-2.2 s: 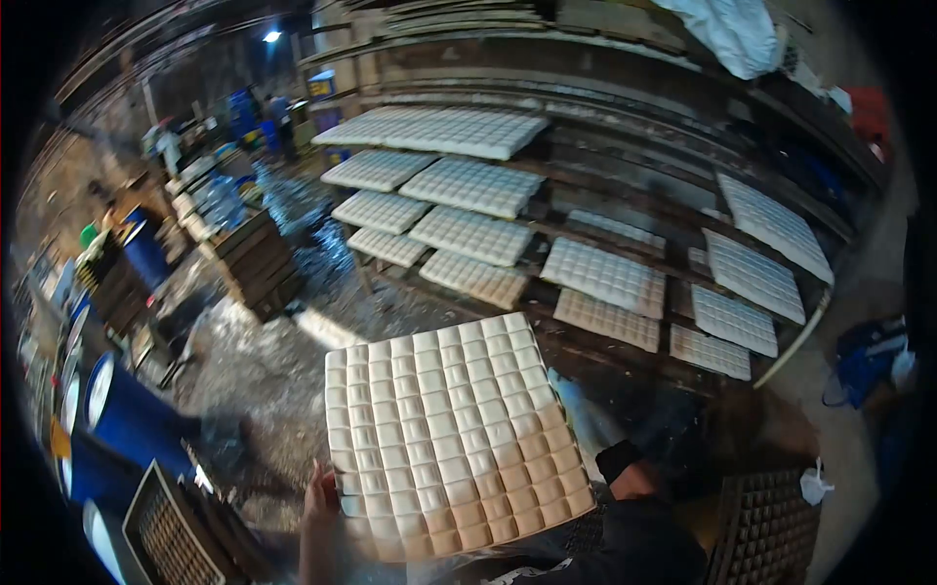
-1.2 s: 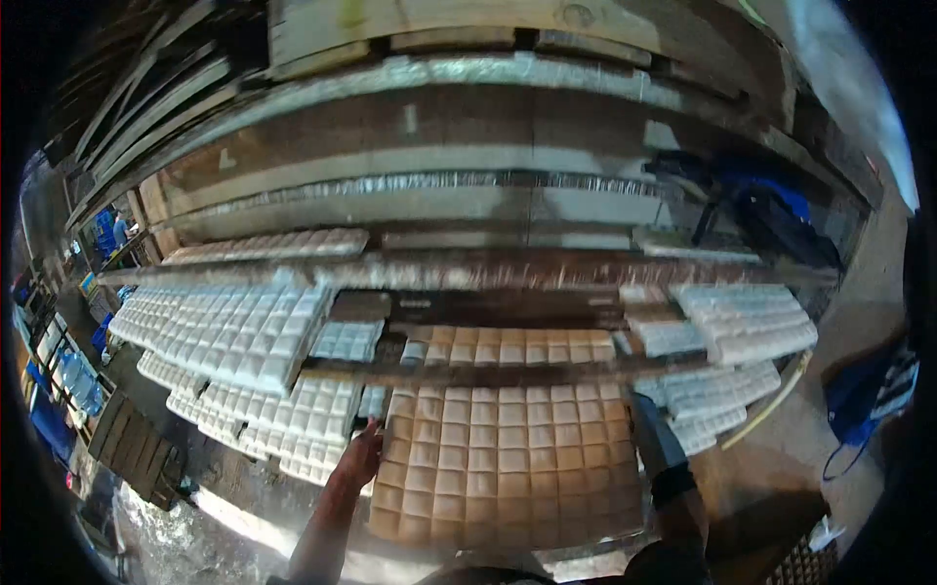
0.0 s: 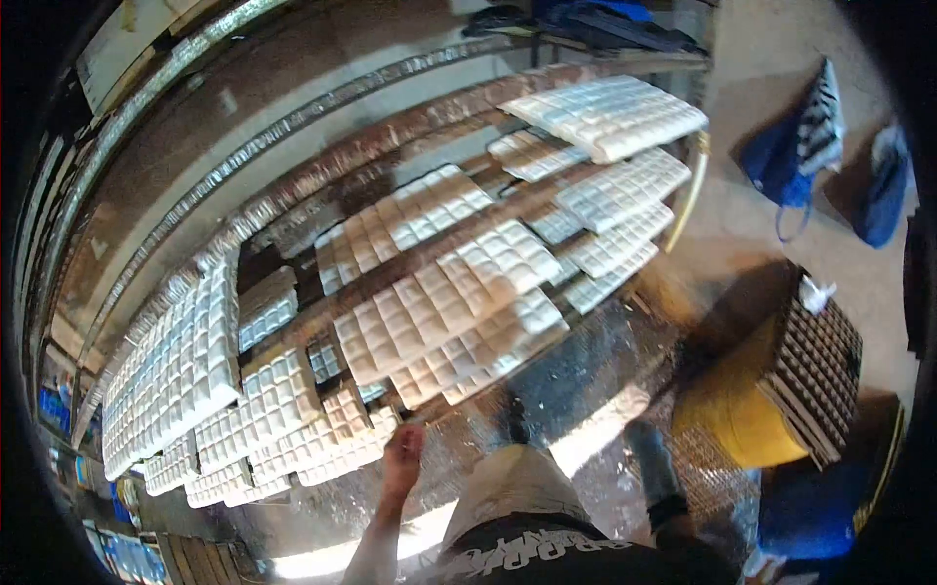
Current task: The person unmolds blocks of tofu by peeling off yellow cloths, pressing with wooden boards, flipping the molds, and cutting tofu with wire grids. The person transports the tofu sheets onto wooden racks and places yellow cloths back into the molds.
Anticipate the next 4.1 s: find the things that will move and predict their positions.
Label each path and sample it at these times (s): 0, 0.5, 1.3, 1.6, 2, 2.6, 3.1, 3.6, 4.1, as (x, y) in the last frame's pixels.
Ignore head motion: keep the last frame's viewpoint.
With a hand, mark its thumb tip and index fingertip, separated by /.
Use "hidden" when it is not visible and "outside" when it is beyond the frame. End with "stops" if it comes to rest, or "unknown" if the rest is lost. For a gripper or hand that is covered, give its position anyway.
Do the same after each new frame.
left hand: (417, 433)/(420, 434) (642, 556)/(643, 548) outside unknown
right hand: (619, 398)/(625, 389) outside outside unknown

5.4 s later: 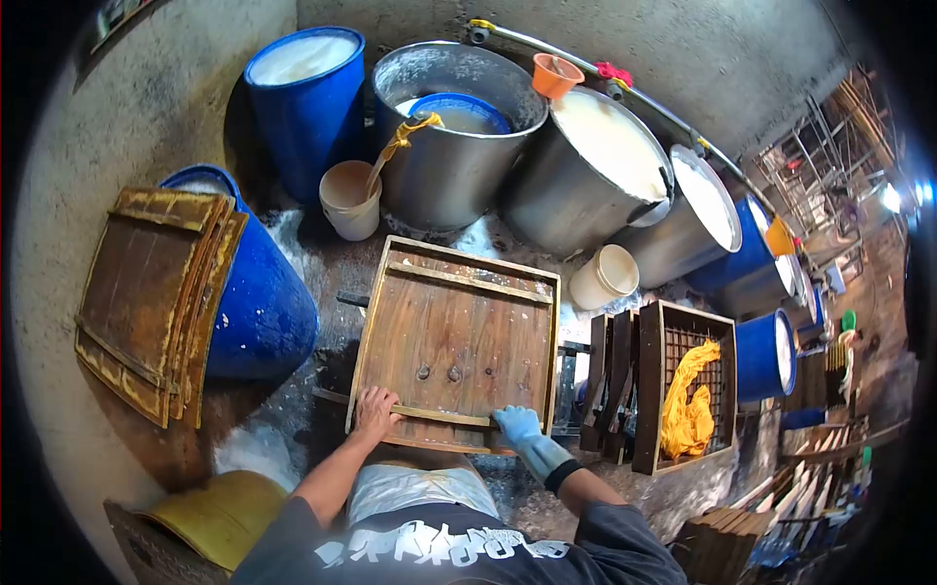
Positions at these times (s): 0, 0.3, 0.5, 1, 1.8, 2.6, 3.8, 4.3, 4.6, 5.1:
wooden press lid with two battens: (458, 345) (460, 346) (461, 346) (465, 344) (524, 330) (687, 381) (700, 379) stops
yellow cloth: hidden hidden hidden hidden (368, 316) (368, 316) (432, 330) (562, 360) (557, 360) (550, 365)
left hand: (401, 416)/(395, 401) (399, 416)/(394, 406) (400, 416)/(394, 406) (374, 380)/(358, 370) (412, 395)/(410, 406) (660, 401)/(645, 398) (323, 343)/(327, 343) (352, 398)/(346, 404) (369, 407)/(356, 404) (355, 423)/(348, 423)
right hand: (495, 431)/(500, 419) (495, 428)/(499, 422) (495, 430)/(500, 421) (504, 429)/(509, 417) (605, 436)/(613, 421) (720, 444)/(724, 439) (502, 331)/(504, 315) (604, 387)/(604, 386) (543, 432)/(551, 427) (535, 436)/(545, 432)

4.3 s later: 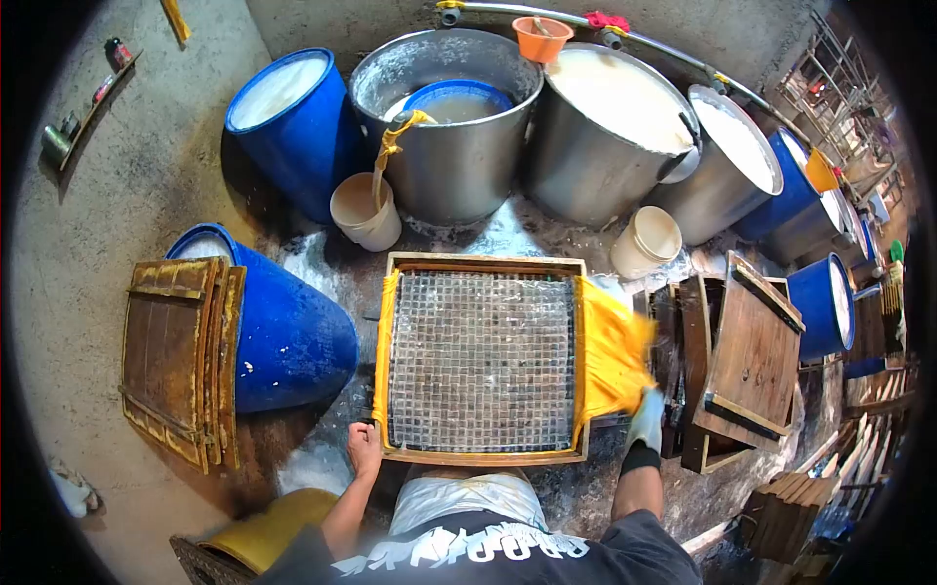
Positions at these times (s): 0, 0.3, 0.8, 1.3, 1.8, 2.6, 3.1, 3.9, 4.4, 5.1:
gray grid mat: (480, 361) (480, 361) (486, 361) (468, 359) (487, 351) (478, 357) (469, 374) (475, 371) (475, 372) (464, 370)
yellow cloth: (593, 358) (586, 360) (581, 364) (570, 371) (591, 375) (583, 379) (573, 371) stops
square wooden mold frame: (483, 360) (484, 359) (484, 359) (468, 362) (476, 341) (466, 348) (474, 371) stops
left hand: (375, 425)/(371, 431) (393, 432)/(380, 430) (385, 446)/(380, 444) (350, 430)/(354, 424) (341, 413)/(343, 411) (336, 423)/(344, 417) (377, 455)/(378, 449) (391, 442)/(405, 447) (395, 438)/(407, 441) (383, 443)/(397, 462)
right hand: (644, 381)/(645, 378) (579, 438)/(588, 430) (573, 440)/(584, 433) (551, 456)/(561, 455) (565, 452)/(570, 445) (560, 453)/(567, 449) (569, 450)/(578, 446) (574, 469)/(583, 459) (571, 470)/(590, 461) (535, 415)/(526, 404)

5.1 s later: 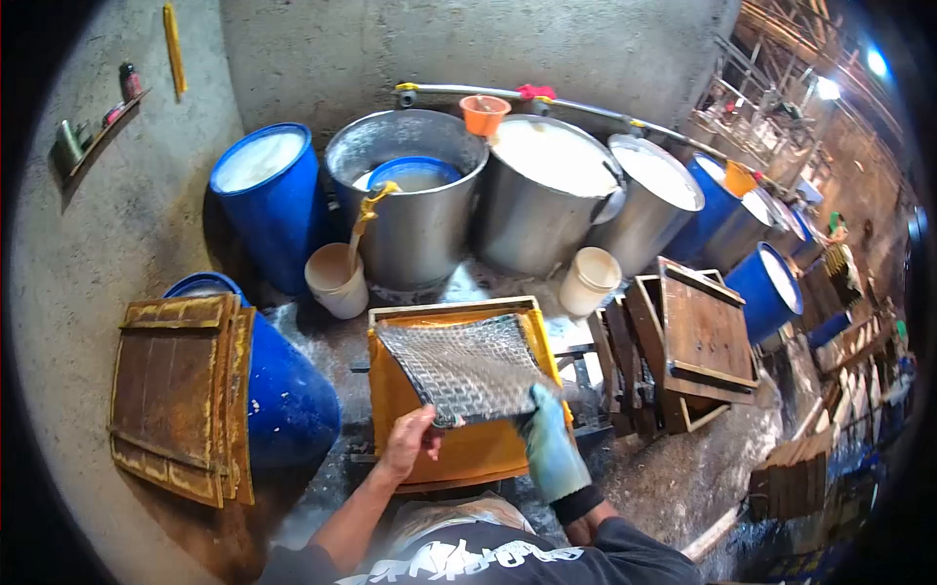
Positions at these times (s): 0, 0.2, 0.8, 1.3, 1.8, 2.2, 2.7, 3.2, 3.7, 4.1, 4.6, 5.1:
gray grid mat: (468, 369) (535, 328) (716, 302) (702, 323) stops
yellow cloth: (466, 439) (466, 439) (466, 439) (466, 439) (499, 350) (461, 396) (476, 370) (490, 297) (459, 311) (454, 313) (553, 386) (452, 310)
left hand: (428, 410)/(440, 429) (400, 408)/(414, 419) (450, 415)/(448, 425) (427, 400)/(418, 391) (399, 418)/(393, 407) (413, 536)/(401, 523) (385, 422)/(382, 418) (339, 303)/(334, 308) (362, 372)/(364, 390) (354, 410)/(356, 416) (317, 475)/(315, 477) (231, 498)/(255, 507)
right hand: (537, 383)/(526, 380) (612, 293)/(603, 289) (763, 341)/(757, 342) (544, 390)/(548, 377) (553, 402)/(551, 397) (607, 495)/(604, 491) (548, 386)/(548, 380) (586, 276)/(584, 266) (548, 361)/(543, 348) (559, 382)/(557, 392) (579, 404)/(576, 401) (538, 406)/(542, 397)

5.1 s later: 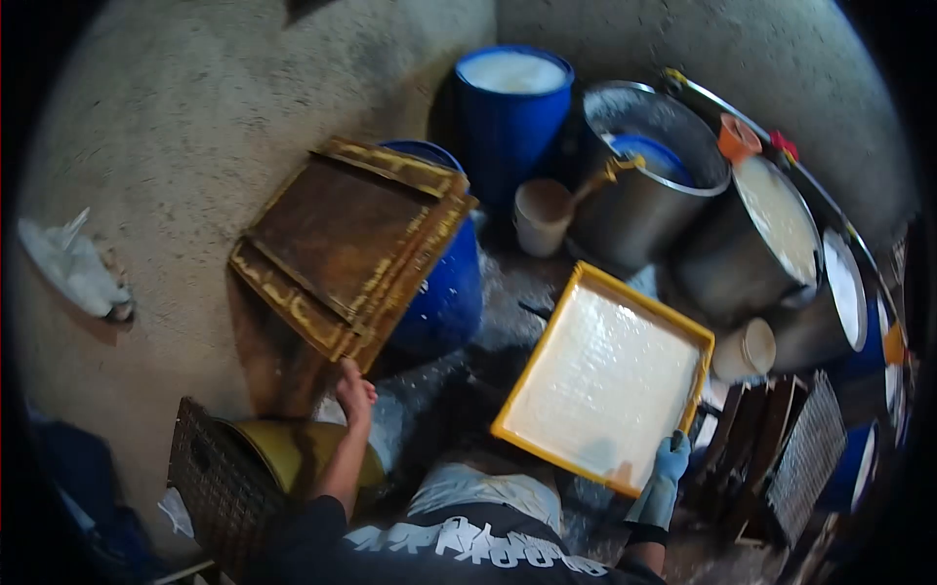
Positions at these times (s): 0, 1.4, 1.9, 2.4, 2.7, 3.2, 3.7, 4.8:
yellow cloth: (641, 307) (641, 307) (641, 307) (641, 307) (641, 307) (641, 307) (641, 307) (643, 390)
square wooden mold frame: (606, 380) (606, 380) (606, 380) (606, 380) (606, 380) (606, 380) (606, 380) (626, 385)
brown tray board with yellowed edges: (344, 249) (431, 352) (621, 389) (627, 380) (623, 375) (618, 378) (625, 388) (604, 376)
left hand: (343, 359)/(360, 379) (329, 434)/(332, 430) (539, 389)/(524, 405) (593, 359)/(586, 336) (603, 354)/(589, 324) (605, 354)/(590, 326) (698, 349)/(696, 331) (587, 334)/(577, 313)
right hand: (669, 439)/(675, 433) (561, 388)/(560, 392) (681, 455)/(675, 463) (665, 415)/(683, 397) (663, 381)/(680, 363) (666, 379)/(682, 363) (661, 487)/(675, 473) (690, 450)/(696, 446)

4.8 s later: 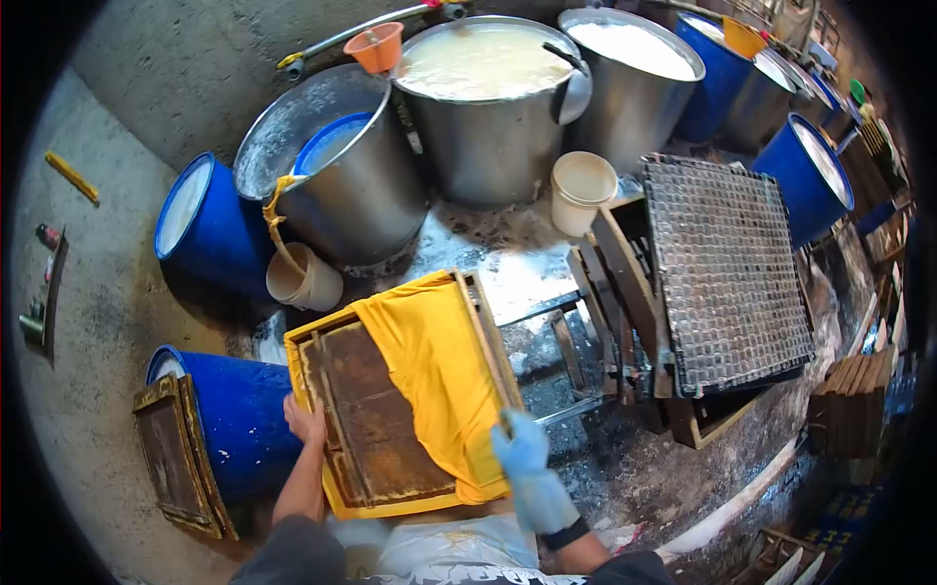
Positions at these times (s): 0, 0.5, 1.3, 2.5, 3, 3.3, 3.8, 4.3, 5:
yellow cloth: (436, 377) (433, 376) (315, 403) (545, 397) (422, 300) (422, 300) (423, 291) (478, 265) (412, 292)
square wooden mold frame: (406, 395) (391, 401) (261, 418) (452, 398) stops
brown tray board with yellowed edges: (384, 402) (366, 405) (260, 425) hidden hidden hidden hidden hidden hidden
slatted wooden mold base: (495, 351) (472, 338) (344, 394) (451, 403) (451, 403) (451, 403) (451, 403) (451, 403) (441, 398)
left hand: (316, 399)/(292, 392) (323, 442)/(329, 440) (204, 453)/(184, 446) (351, 503)/(359, 508) (356, 526)/(355, 520) (326, 434)/(322, 427) (336, 272)/(332, 266) (326, 376)/(311, 368) (327, 408)/(357, 410)
right hand: (497, 428)/(506, 414) (457, 410)/(492, 385) (331, 439)/(347, 411) (524, 501)/(521, 508) (566, 479)/(583, 464) (517, 370)/(531, 344) (543, 201)/(545, 202) (563, 221)/(564, 221) (540, 377)/(525, 378)

